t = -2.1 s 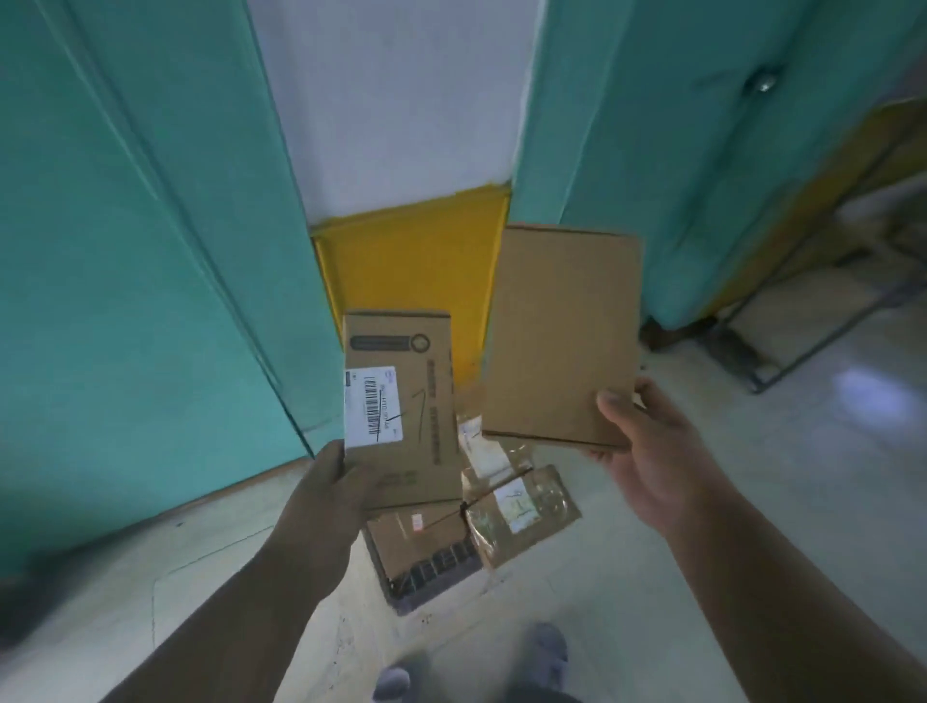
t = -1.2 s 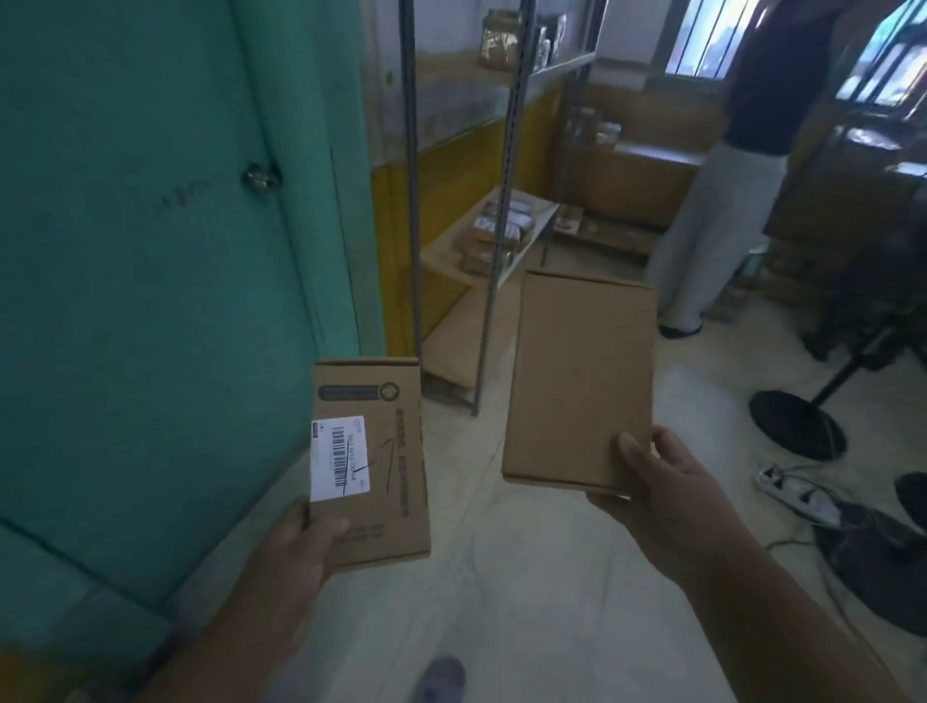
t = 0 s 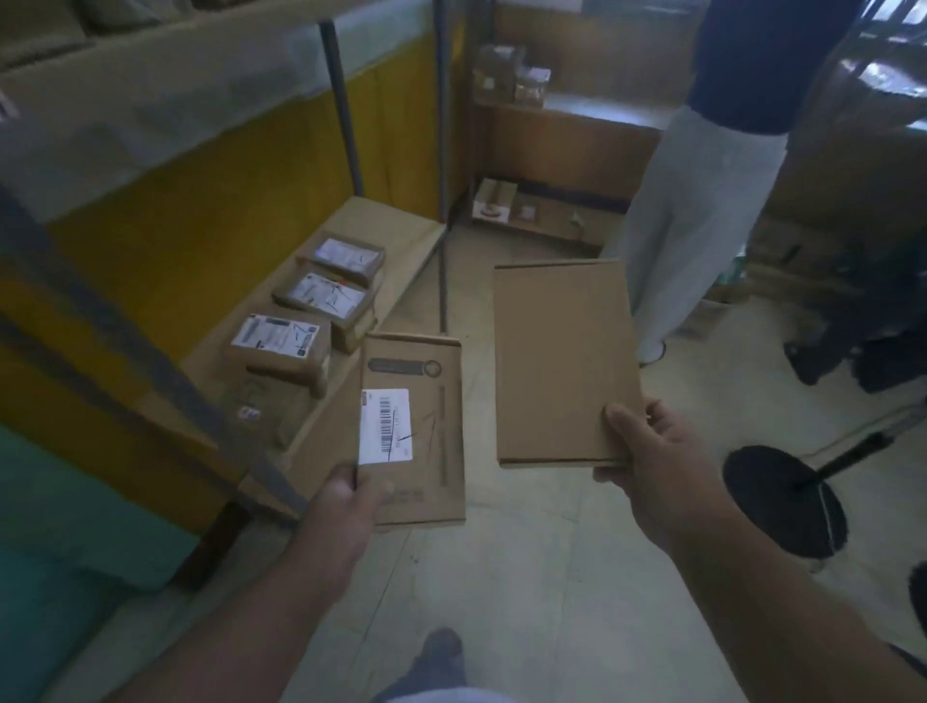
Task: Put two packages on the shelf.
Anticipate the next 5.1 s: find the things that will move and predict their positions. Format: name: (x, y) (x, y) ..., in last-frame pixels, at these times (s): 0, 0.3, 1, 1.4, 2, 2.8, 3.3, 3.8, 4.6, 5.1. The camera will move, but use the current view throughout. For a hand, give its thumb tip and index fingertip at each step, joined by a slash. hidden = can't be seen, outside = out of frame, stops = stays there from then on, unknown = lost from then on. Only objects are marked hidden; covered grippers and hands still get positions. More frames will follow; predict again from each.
small flat printed cardboard box with barcode label: (411, 431) (481, 294) (421, 246) (410, 225) (380, 228) (384, 233) (384, 233) (384, 233) (384, 233) hidden
flat plain cardboard box labelled 1-8: (566, 362) (623, 223) (496, 147) (460, 133) (442, 152) (432, 163) (434, 176) (449, 197) (479, 285) (424, 410)
left hand: (391, 474)/(395, 467) (476, 315)/(473, 312) (434, 247)/(416, 244) (430, 224)/(408, 224) (399, 224)/(383, 229) (441, 207)/(407, 207) (444, 200)/(424, 217) (472, 245)/(435, 242) (489, 344)/(469, 349) (445, 468)/(426, 465)
right hand: (608, 410)/(602, 403) (652, 291)/(651, 283) (516, 187)/(515, 175) (476, 161)/(472, 152) (454, 172)/(445, 165) (436, 178)/(422, 175) (443, 218)/(421, 213) (424, 199)/(396, 174) (445, 302)/(414, 287) (413, 415)/(394, 395)

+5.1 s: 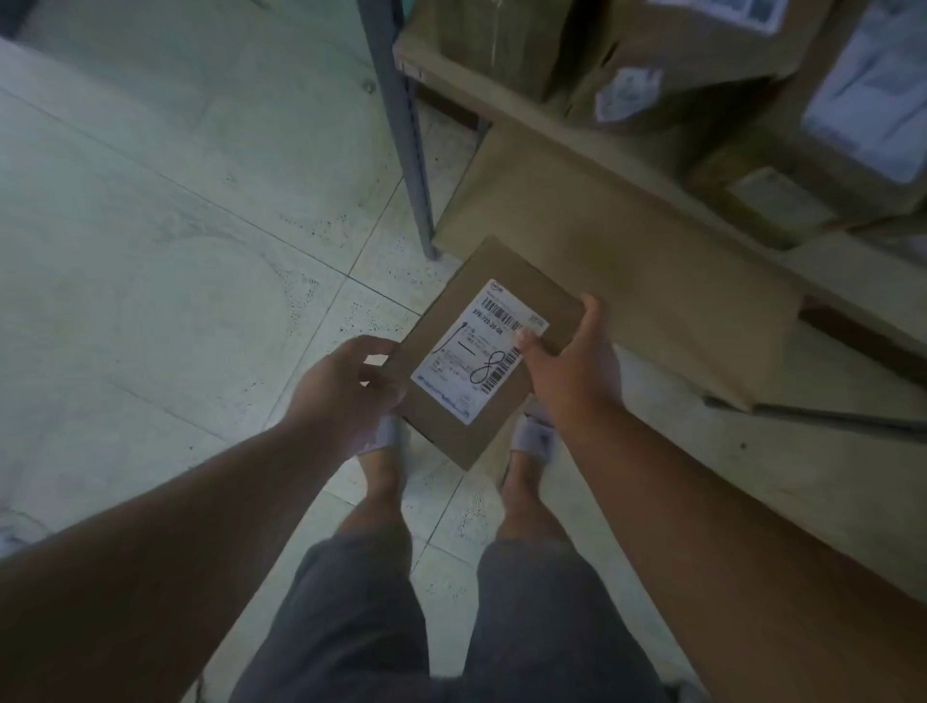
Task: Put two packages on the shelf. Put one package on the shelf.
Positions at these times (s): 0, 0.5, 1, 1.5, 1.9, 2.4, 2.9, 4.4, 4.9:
flat plain cardboard box labelled 1-8: (481, 351) (494, 264) (499, 213) stops
left hand: (397, 384)/(404, 348) (452, 293)/(443, 282) (468, 248)/(452, 228) (250, 404)/(244, 375) outside unknown
right hand: (523, 331)/(579, 296) (507, 255)/(548, 213) (514, 211)/(545, 180) (236, 320)/(259, 274) outside unknown

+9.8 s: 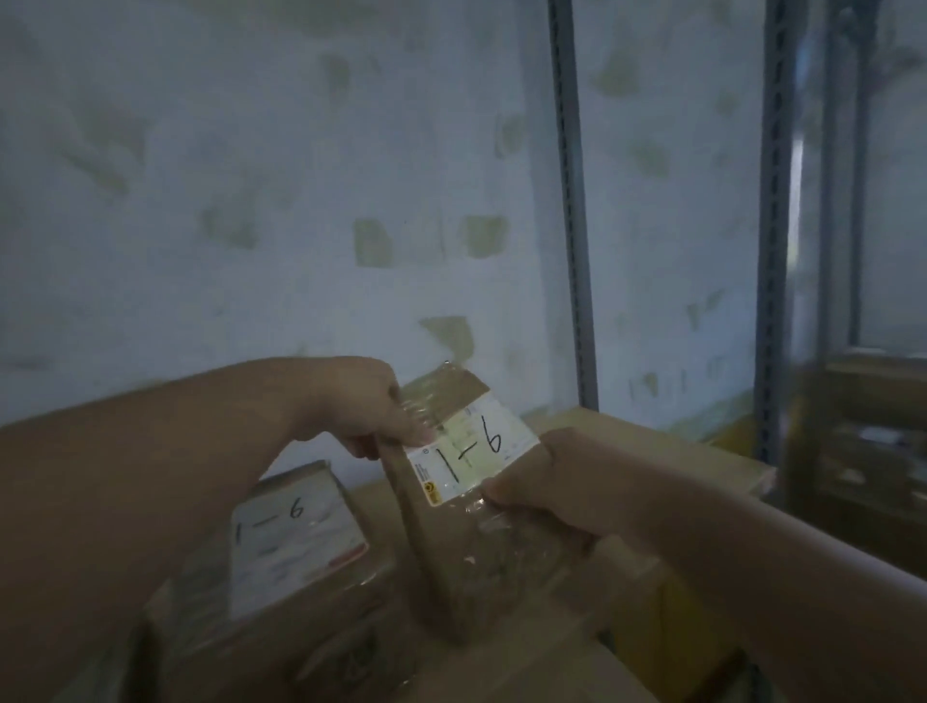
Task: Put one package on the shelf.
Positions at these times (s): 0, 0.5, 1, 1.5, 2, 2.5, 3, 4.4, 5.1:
narrow tape-wrapped parcel labelled 1-6: (478, 486) (461, 524) (498, 570) stops
left hand: (439, 437)/(407, 431) (423, 456)/(407, 416) (387, 430)/(363, 388) unknown
right hand: (480, 479)/(505, 473) (467, 476)/(484, 423) (494, 313)/(491, 251) unknown

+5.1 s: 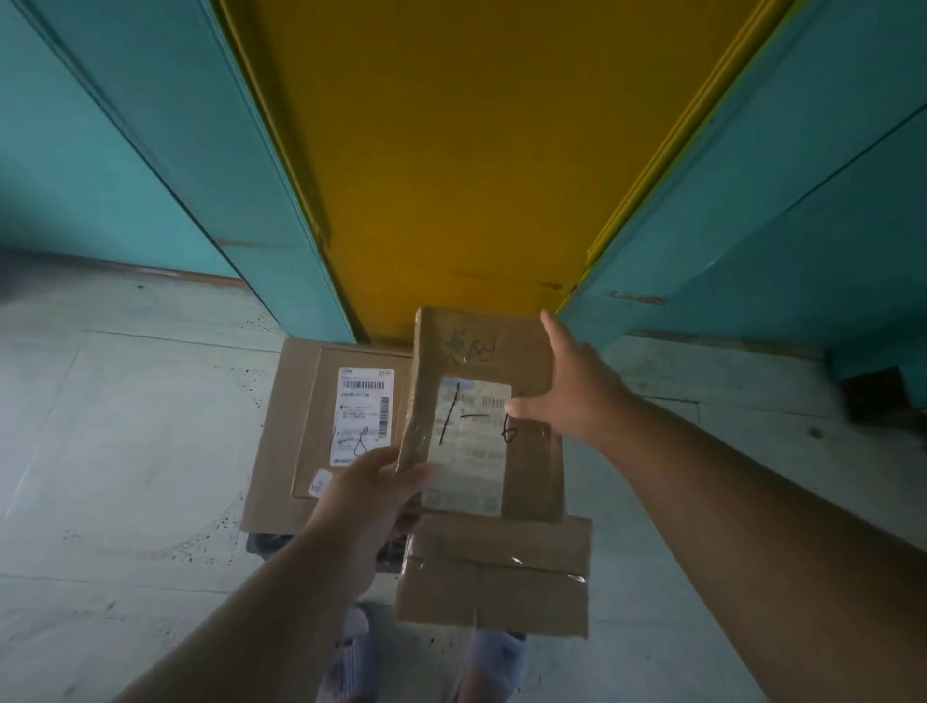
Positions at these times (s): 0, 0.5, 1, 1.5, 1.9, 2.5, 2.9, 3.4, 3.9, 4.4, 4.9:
wide taped cardboard box with handwriting, labelled 1-6: (484, 416) (724, 410) hidden hidden hidden hidden hidden hidden hidden hidden hidden
left hand: (430, 471)/(435, 469) (513, 666)/(523, 552) unknown

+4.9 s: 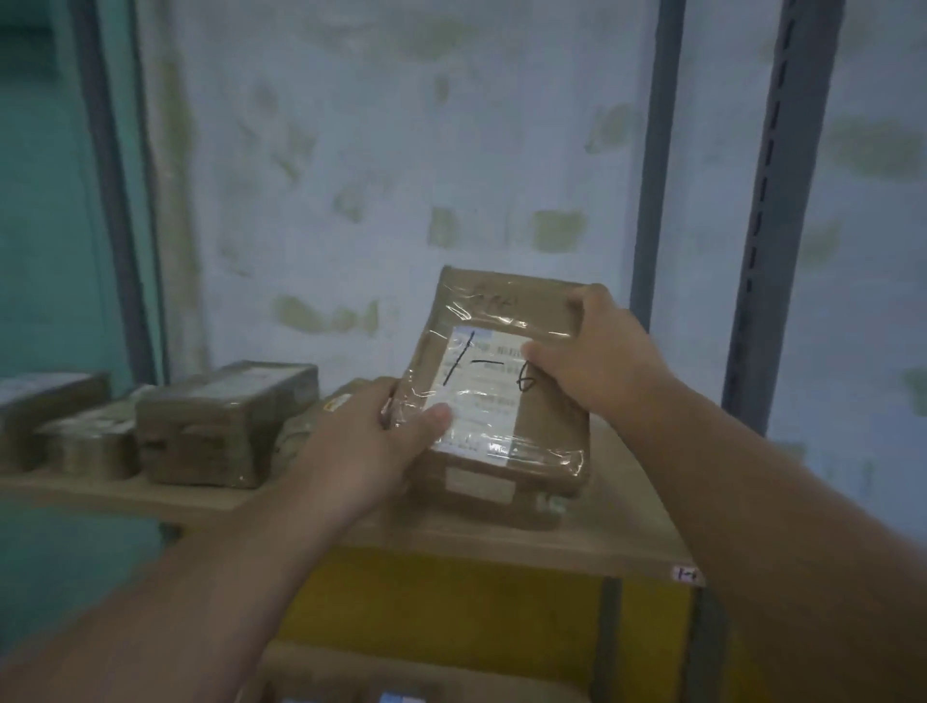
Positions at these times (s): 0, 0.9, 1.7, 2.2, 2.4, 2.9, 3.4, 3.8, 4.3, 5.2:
wide taped cardboard box with handwriting, labelled 1-6: (497, 391) (506, 434) hidden hidden hidden hidden hidden hidden hidden hidden
left hand: (451, 401)/(428, 406) (474, 383)/(450, 362) outside outside outside unknown
right hand: (527, 338)/(566, 298) (528, 349)/(553, 303) outside outside outside outside outside outside outside outside

